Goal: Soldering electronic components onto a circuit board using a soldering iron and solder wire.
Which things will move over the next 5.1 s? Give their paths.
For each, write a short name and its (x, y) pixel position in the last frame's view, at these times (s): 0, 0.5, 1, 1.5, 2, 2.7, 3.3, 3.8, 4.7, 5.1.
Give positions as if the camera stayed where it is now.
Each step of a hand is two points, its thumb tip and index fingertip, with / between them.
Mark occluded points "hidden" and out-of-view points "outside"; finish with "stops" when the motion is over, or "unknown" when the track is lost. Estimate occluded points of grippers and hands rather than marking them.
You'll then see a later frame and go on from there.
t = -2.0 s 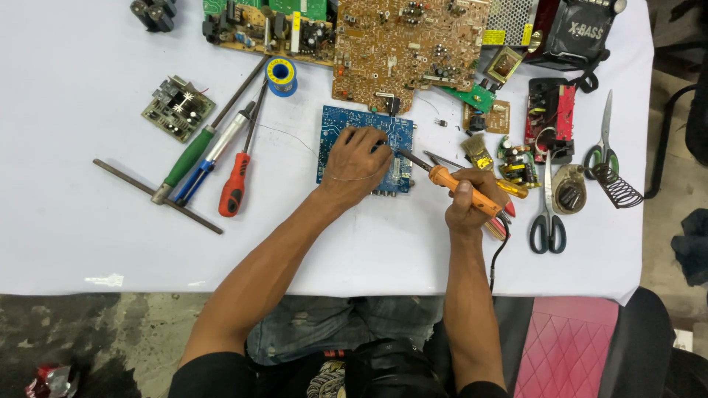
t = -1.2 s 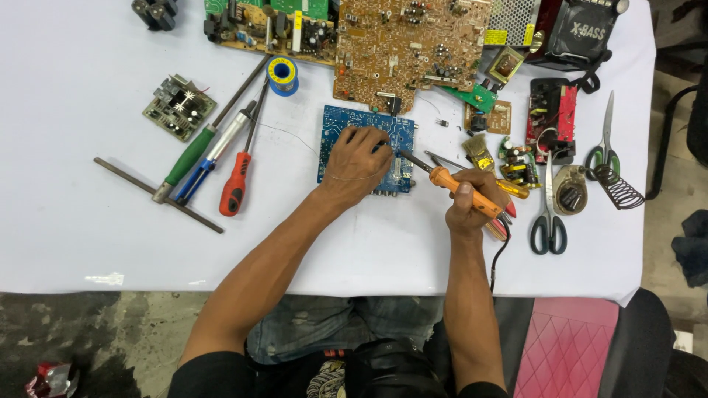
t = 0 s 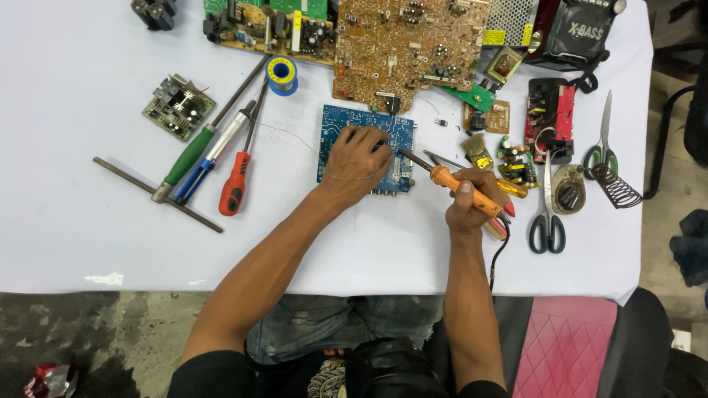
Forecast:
orange soldering iron: (452, 182) (451, 181) (452, 182) (454, 180) (453, 182) (452, 180) (406, 169) (420, 151) (448, 120) (457, 146)
thin solder wire strand: (329, 174) (328, 174) (328, 174) (328, 173) (329, 173) (329, 171) (315, 178) (324, 157) (336, 158) (334, 164)
left hand: (389, 153)/(387, 153) (388, 153)/(387, 153) (388, 154)/(387, 153) (389, 153)/(387, 153) (388, 153)/(387, 153) (390, 152)/(388, 153) (392, 174)/(388, 175) (399, 152)/(400, 153) (400, 127)/(399, 127) (396, 134)/(392, 133)
right hand: (468, 180)/(458, 177) (466, 180)/(457, 176) (467, 178)/(458, 175) (471, 178)/(461, 174) (472, 180)/(461, 175) (470, 180)/(461, 173) (394, 175)/(390, 178) (406, 159)/(403, 160) (431, 129)/(431, 126) (452, 154)/(459, 140)

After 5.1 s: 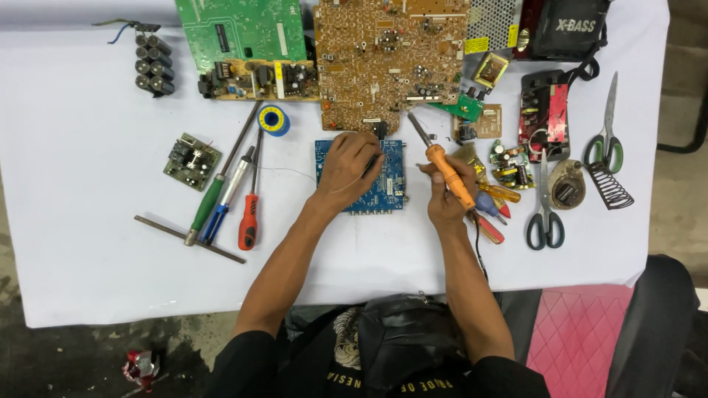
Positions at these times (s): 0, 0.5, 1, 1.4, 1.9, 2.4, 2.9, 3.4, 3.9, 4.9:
orange soldering iron: (441, 163) (440, 189) stops
right hand: (437, 171)/(443, 156) (439, 192)/(443, 183) stops

